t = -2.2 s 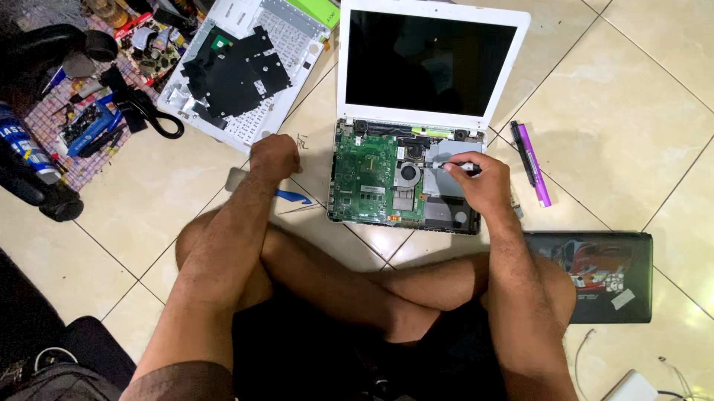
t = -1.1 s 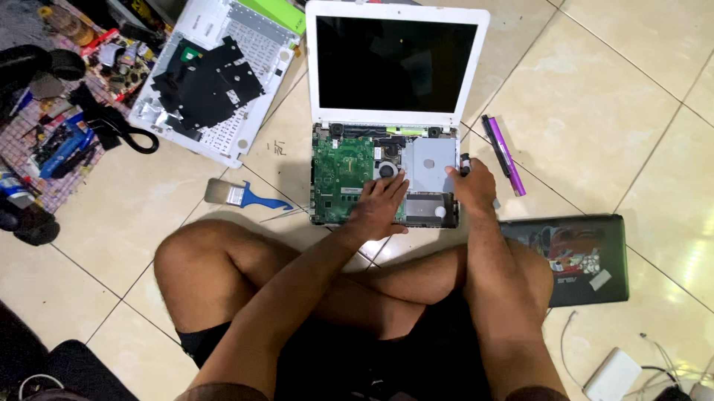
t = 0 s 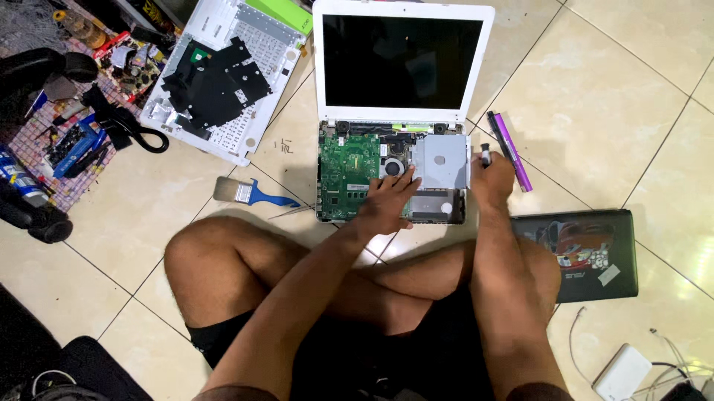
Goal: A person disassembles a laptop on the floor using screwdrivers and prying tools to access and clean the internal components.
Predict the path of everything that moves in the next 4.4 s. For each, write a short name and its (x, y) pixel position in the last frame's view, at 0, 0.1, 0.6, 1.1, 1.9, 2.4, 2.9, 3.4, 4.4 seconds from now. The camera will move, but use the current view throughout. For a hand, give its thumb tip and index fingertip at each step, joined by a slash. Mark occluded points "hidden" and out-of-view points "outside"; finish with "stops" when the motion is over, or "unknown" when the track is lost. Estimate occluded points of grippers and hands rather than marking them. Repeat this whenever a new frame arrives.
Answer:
small silver and black screwdriver: (485, 156) (494, 150) (442, 166) (440, 165) (433, 174) (407, 188) (376, 204) (383, 210) (391, 208)
left hand: (411, 228)/(420, 179) (415, 224)/(413, 175) (359, 203)/(365, 187) (364, 190)/(365, 182) (363, 188)/(367, 182) (371, 208)/(376, 204) (362, 196)/(367, 192) stops
right hand: (475, 161)/(479, 168) (477, 149)/(480, 164) (429, 169)/(439, 162) (430, 166)/(438, 162) (420, 178)/(427, 170) (403, 193)/(396, 191) (388, 210)/(374, 211) (378, 220)/(379, 214) (386, 219)/(385, 207)

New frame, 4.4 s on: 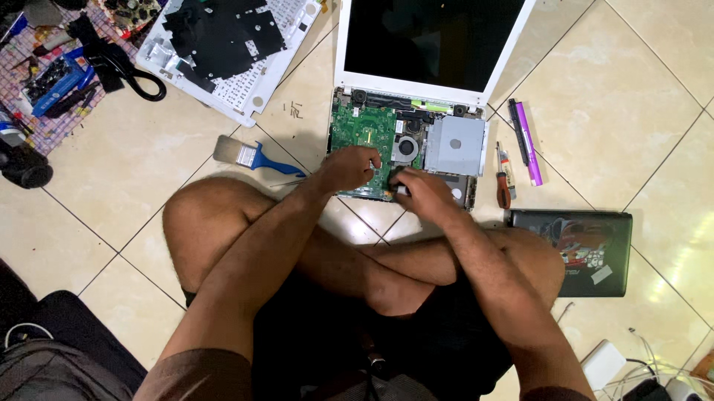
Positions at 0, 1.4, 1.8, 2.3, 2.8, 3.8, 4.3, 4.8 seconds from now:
small silver and black screwdriver: (400, 188) (422, 186) (420, 187) (416, 187) (395, 196) (397, 197) (404, 197) (416, 192)
left hand: (370, 170)/(378, 167) (384, 190)/(393, 193) (383, 190)/(391, 194) (384, 189)/(391, 193) (382, 191)/(389, 189) (379, 191)/(375, 189) (376, 192)/(382, 194) (377, 200)/(385, 195)
right hand: (394, 199)/(393, 186) (410, 186)/(405, 186) (408, 182)/(403, 181) (401, 187)/(400, 186) (391, 205)/(402, 206) (401, 207)/(398, 196) (399, 201)/(401, 188) (414, 198)/(411, 189)

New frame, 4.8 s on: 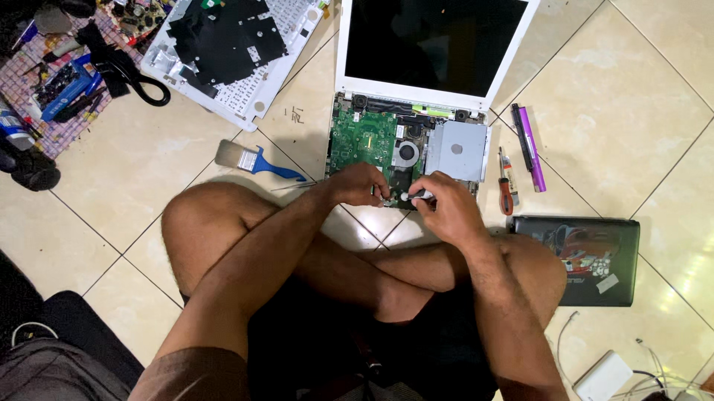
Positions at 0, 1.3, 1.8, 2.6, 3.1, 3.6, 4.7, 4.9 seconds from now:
small silver and black screwdriver: (417, 196) (411, 199) (413, 197) (413, 198) (405, 192) (399, 202) (448, 152) (442, 139)
left hand: (379, 204)/(387, 198) (378, 199)/(387, 199) (378, 198)/(388, 198) (377, 199)/(387, 199) (381, 198)/(384, 194) (377, 198)/(383, 196) (324, 115)/(316, 122) (294, 129)/(290, 137)
right hand: (415, 202)/(412, 194) (407, 200)/(408, 196) (407, 196)/(410, 194) (406, 197)/(409, 195) (397, 203)/(394, 199) (402, 215)/(399, 200) (442, 150)/(443, 145) (435, 132)/(436, 129)

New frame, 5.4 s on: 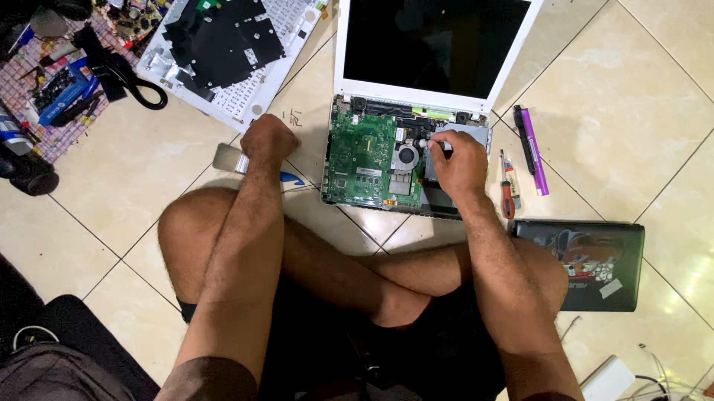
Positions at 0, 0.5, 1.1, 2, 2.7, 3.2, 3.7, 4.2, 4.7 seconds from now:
small silver and black screwdriver: (437, 145) (435, 145) (416, 135) (410, 128) (417, 126) (425, 124) (432, 147) (424, 161) (418, 161)
left hand: (290, 137)/(277, 136) (294, 140)/(278, 137) (360, 147)/(358, 146) (385, 169)/(388, 167) (386, 166)/(388, 162) (385, 158)/(390, 157) (383, 149)/(381, 146) (286, 123)/(285, 133) (290, 136)/(272, 134)
right hand: (430, 141)/(433, 138) (432, 140)/(433, 137) (414, 138)/(420, 130) (416, 130)/(403, 119) (416, 135)/(414, 120) (425, 127)/(418, 123) (430, 148)/(423, 146) (419, 158)/(419, 157) (413, 161)/(412, 160)

